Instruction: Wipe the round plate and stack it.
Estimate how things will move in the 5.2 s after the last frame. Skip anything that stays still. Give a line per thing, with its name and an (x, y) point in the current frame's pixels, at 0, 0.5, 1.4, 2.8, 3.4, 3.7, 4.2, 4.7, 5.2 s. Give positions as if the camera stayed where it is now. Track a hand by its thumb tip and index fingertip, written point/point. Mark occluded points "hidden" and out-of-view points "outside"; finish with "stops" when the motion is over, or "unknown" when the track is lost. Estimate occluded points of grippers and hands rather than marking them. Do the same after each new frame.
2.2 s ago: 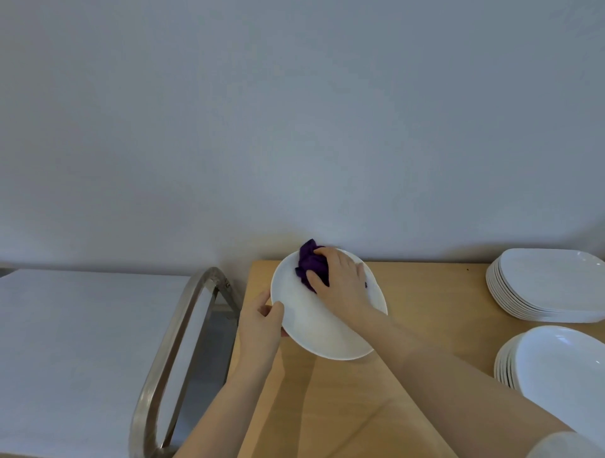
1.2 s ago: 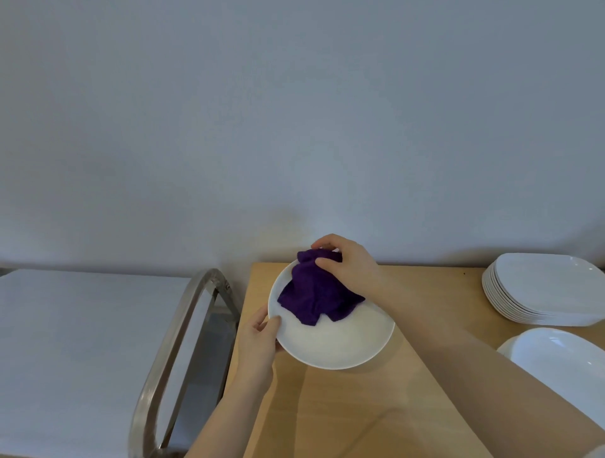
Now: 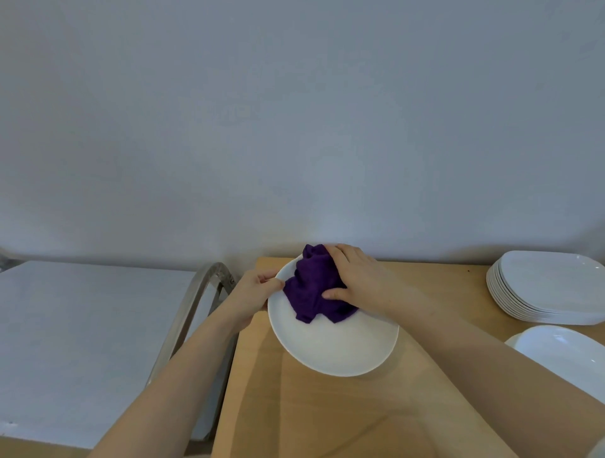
purple cloth: (316, 284) (330, 286) (335, 271) (346, 272) (337, 277) (344, 276) (332, 267) (315, 253) (322, 248)
round white plate: (333, 316) (326, 327) (327, 319) (311, 283) (309, 299) (311, 291) (318, 309) (319, 308) (320, 302)
left hand: (284, 284)/(298, 278) (278, 293)/(294, 287) (290, 303)/(290, 289) (298, 301)/(291, 285) (264, 310)/(282, 293) (274, 283)/(278, 272) (276, 312)/(289, 281) (279, 314)/(289, 282) (291, 293)/(288, 279)
right hand: (320, 291)/(325, 243) (340, 283)/(346, 242) (336, 268)/(351, 260) (345, 272)/(350, 279) (334, 267)/(339, 272) (344, 268)/(342, 271) (328, 264)/(336, 264) (320, 252)/(333, 240) (312, 249)/(333, 223)

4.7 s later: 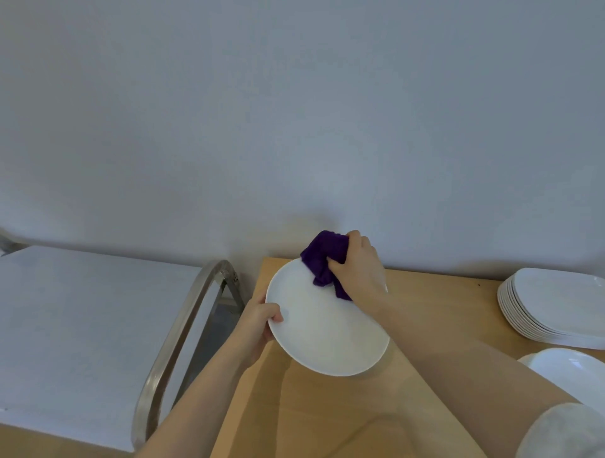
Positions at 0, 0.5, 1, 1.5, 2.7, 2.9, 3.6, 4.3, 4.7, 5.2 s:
purple cloth: (325, 258) (333, 253) (298, 291) (318, 295) (352, 312) (345, 329) (469, 447) outside outside outside
round white plate: (327, 315) (328, 309) (315, 294) (312, 293) (287, 277) (297, 274) (425, 321) (562, 419) (559, 412) (560, 411)
left hand: (286, 319)/(297, 286) (300, 299)/(296, 283) (281, 294)/(286, 281) (278, 298)/(278, 280) (254, 295)/(255, 277) (267, 295)/(265, 274) (393, 314)/(401, 289) (521, 387)/(545, 391) (531, 385)/(546, 382) (532, 383)/(545, 385)
right hand: (330, 257)/(344, 245) (323, 254)/(346, 229) (294, 317)/(286, 288) (344, 323)/(325, 306) (362, 278)/(337, 288) (358, 281)/(336, 285) (509, 399)/(482, 388) outside outside outside

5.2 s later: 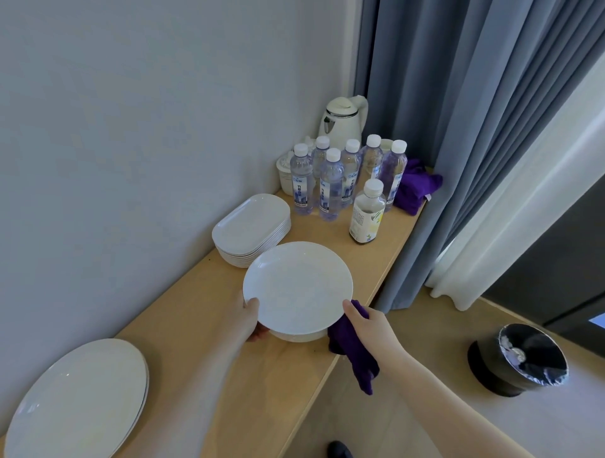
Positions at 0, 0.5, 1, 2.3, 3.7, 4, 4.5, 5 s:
purple cloth: (353, 345) (362, 345) (210, 360) (97, 392) (120, 387) (109, 396) (94, 397) (84, 399)
round white plate: (298, 287) (302, 284) (303, 276) stops
round white plate: (78, 404) (78, 404) (78, 404) (72, 418) (66, 422) (55, 434) outside outside
left hand: (253, 302)/(262, 293) (254, 290)/(266, 301) (135, 379)/(151, 364) outside/(51, 455) outside outside outside outside
right hand: (348, 299)/(344, 312) (335, 302)/(341, 317) (183, 362)/(189, 344) (78, 390)/(71, 377) (100, 379)/(103, 370) (86, 386)/(94, 378) (74, 385)/(68, 381) (55, 392)/(61, 386)

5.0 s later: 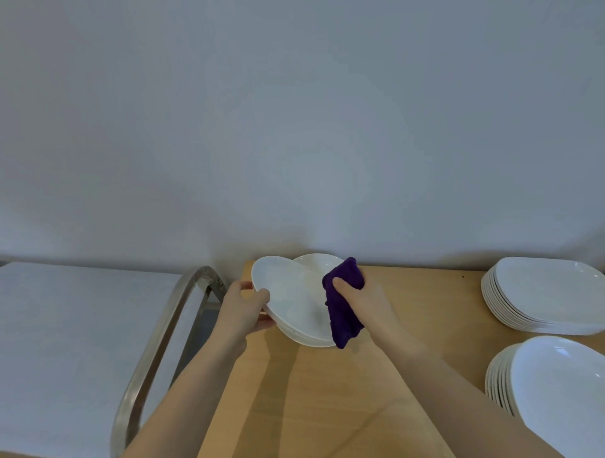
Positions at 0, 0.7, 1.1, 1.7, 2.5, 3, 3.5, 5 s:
purple cloth: (342, 302) (317, 285) (280, 286) (322, 277) (279, 285) (278, 284) (322, 261) (296, 291)
round white plate: (296, 299) (300, 306) (302, 297) (296, 299) (298, 285) (300, 278) (310, 301) (289, 279)
left hand: (266, 295)/(259, 283) (267, 304)/(262, 276) (268, 299)/(274, 274) (258, 307)/(252, 281) (263, 299)/(265, 276) (264, 298)/(262, 273) (269, 310)/(273, 286) (258, 306)/(255, 284)
right hand: (336, 281)/(338, 279) (314, 286)/(318, 267) (275, 279)/(274, 262) (321, 298)/(318, 280) (281, 307)/(269, 283) (273, 307)/(270, 287) (314, 290)/(317, 263) (321, 286)/(319, 280)

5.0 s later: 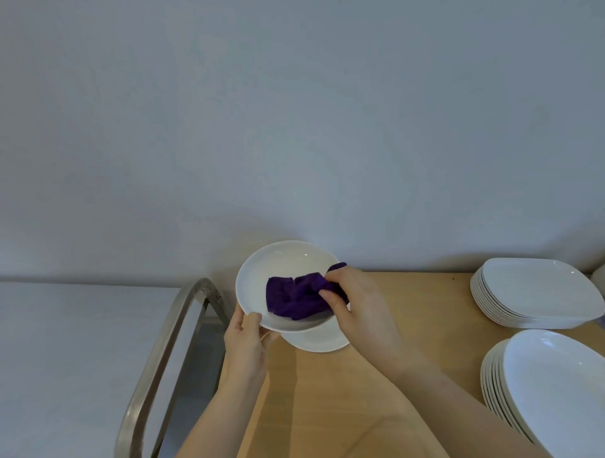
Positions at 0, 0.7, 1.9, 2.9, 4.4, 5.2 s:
purple cloth: (300, 296) (299, 295) (299, 290) (296, 288) (324, 296) (279, 284)
round white plate: (291, 285) (291, 273) (288, 275) (285, 274) (311, 306) (302, 287)
left hand: (262, 313)/(258, 292) (261, 302)/(264, 284) (248, 289)/(265, 277) (241, 283)/(257, 271) (269, 324)/(278, 290) (271, 310)/(271, 282)
right hand: (324, 289)/(322, 284) (320, 341)/(309, 293) (328, 293)/(317, 290) (320, 295)/(318, 291) (332, 277)/(329, 252) (272, 300)/(267, 263)

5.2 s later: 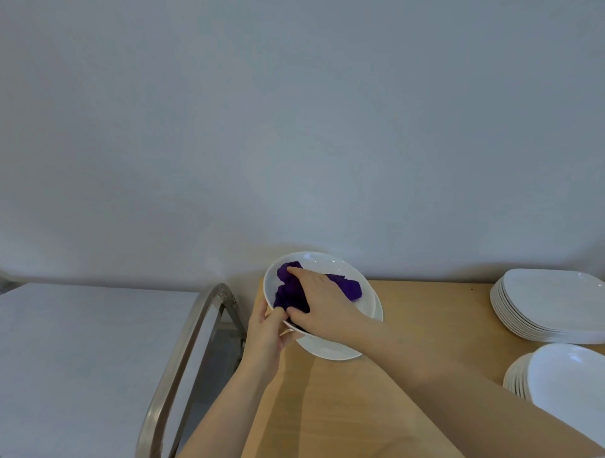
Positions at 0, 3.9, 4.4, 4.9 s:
purple cloth: (297, 290) outside outside outside
round white plate: (320, 294) outside outside outside
left hand: (289, 316)/(289, 288) (544, 399)/(541, 397) (533, 393)/(538, 391) (533, 391)/(539, 397)
right hand: (290, 306)/(285, 269) outside outside outside

